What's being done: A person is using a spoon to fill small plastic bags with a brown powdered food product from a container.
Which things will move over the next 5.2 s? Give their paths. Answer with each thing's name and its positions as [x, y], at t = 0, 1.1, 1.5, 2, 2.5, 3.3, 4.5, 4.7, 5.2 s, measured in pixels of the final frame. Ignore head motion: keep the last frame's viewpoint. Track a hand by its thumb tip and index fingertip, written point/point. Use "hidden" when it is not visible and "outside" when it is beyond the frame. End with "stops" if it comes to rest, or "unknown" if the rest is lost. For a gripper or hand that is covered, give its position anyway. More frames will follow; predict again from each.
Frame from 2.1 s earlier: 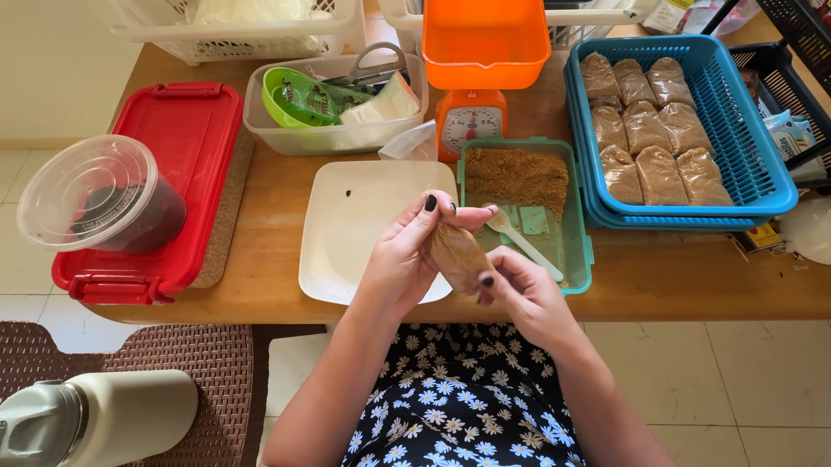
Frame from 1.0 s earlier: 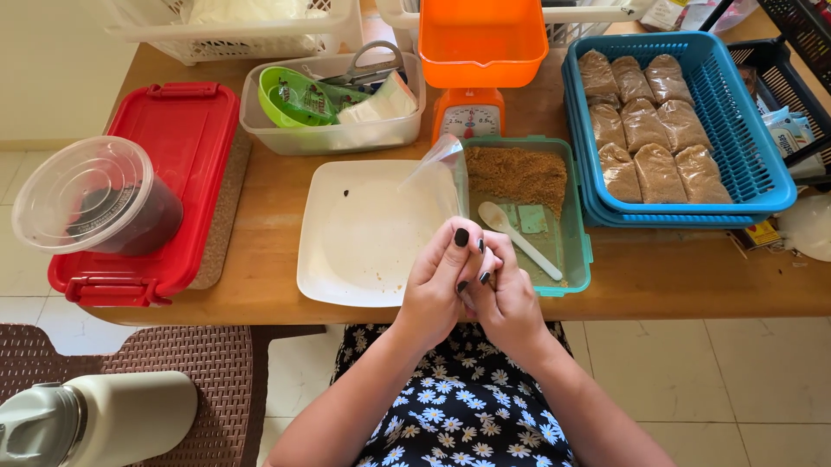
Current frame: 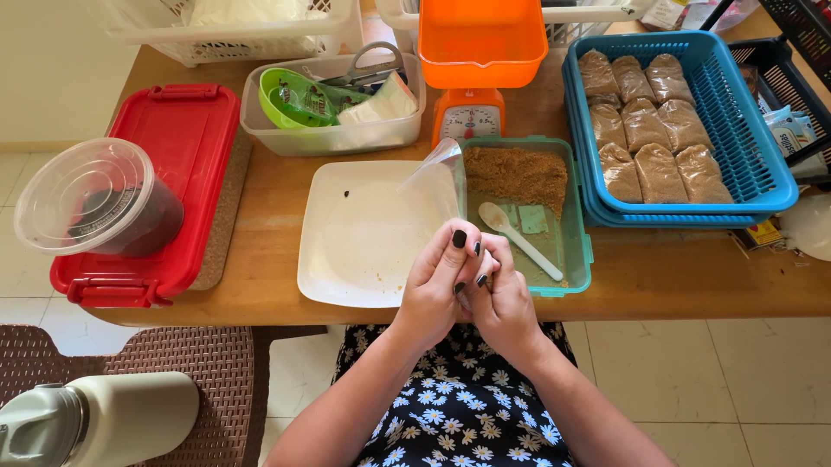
small plastic bag of brown powder: [465, 272] [445, 288] [430, 292] [421, 244] [457, 215] [474, 234] [478, 244] [477, 248] [492, 251]
left hand: [459, 236]/[474, 255] [465, 298]/[454, 297] [438, 284]/[443, 298] [440, 231]/[453, 248] [492, 185]/[504, 174] [469, 235]/[484, 221] [485, 237]/[487, 227] [485, 218]/[493, 209] [485, 180]/[486, 174]
right hand: [472, 271]/[470, 255] [441, 299]/[454, 243] [485, 290]/[495, 295] [518, 234]/[519, 240] [467, 216]/[450, 206] [482, 214]/[487, 220] [494, 222]/[491, 208] [488, 225]/[480, 210] [495, 200]/[477, 213]

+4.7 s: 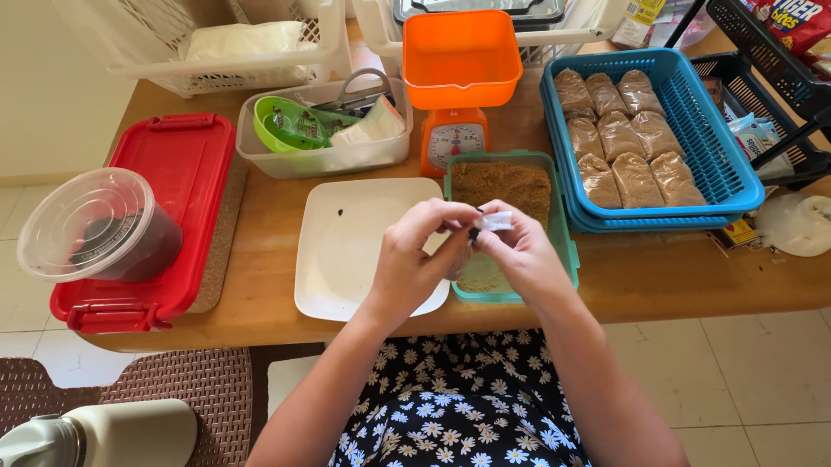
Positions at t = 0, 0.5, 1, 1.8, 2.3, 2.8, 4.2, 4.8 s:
small plastic bag of brown powder: [465, 257] [479, 259] [471, 261] [466, 246] [470, 267] [468, 278] [439, 261] [448, 285]
left hand: [469, 228]/[477, 219] [468, 192]/[469, 187] [461, 169]/[459, 169] [471, 253]/[468, 218] [472, 273]/[478, 252] [475, 243]/[490, 237] [442, 245]/[429, 236] [460, 265]/[463, 265]
right hand: [475, 235]/[466, 221] [479, 211]/[463, 223] [464, 216]/[451, 225] [468, 215]/[464, 206] [479, 222]/[479, 211] [478, 229]/[472, 229] [447, 267]/[442, 252] [474, 259]/[462, 236]

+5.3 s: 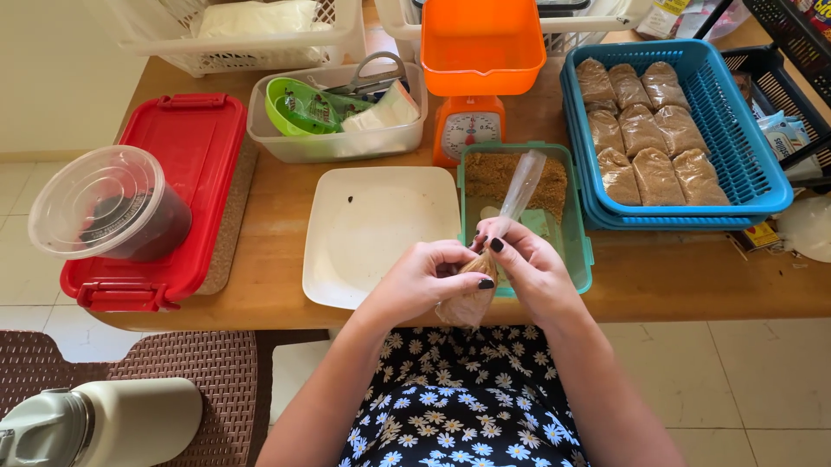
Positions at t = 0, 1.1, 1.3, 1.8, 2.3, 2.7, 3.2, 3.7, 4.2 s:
small plastic bag of brown powder: [470, 288] [479, 250] [475, 251] [476, 271] [488, 268] [470, 249] [461, 259] [472, 238] [468, 245]
left hand: [482, 283]/[487, 275] [470, 257]/[472, 259] [472, 254]/[471, 238] [473, 271]/[480, 258] [486, 275]/[490, 262] [465, 253]/[469, 232] [460, 240]/[461, 235] [464, 239]/[467, 230] [454, 231]/[461, 229]
right hand: [493, 242]/[484, 248] [488, 242]/[489, 239] [484, 245]/[483, 246] [493, 240]/[491, 242] [502, 224]/[500, 224] [493, 240]/[482, 219] [465, 273]/[468, 247] [469, 258]/[464, 252] [469, 270]/[476, 277]

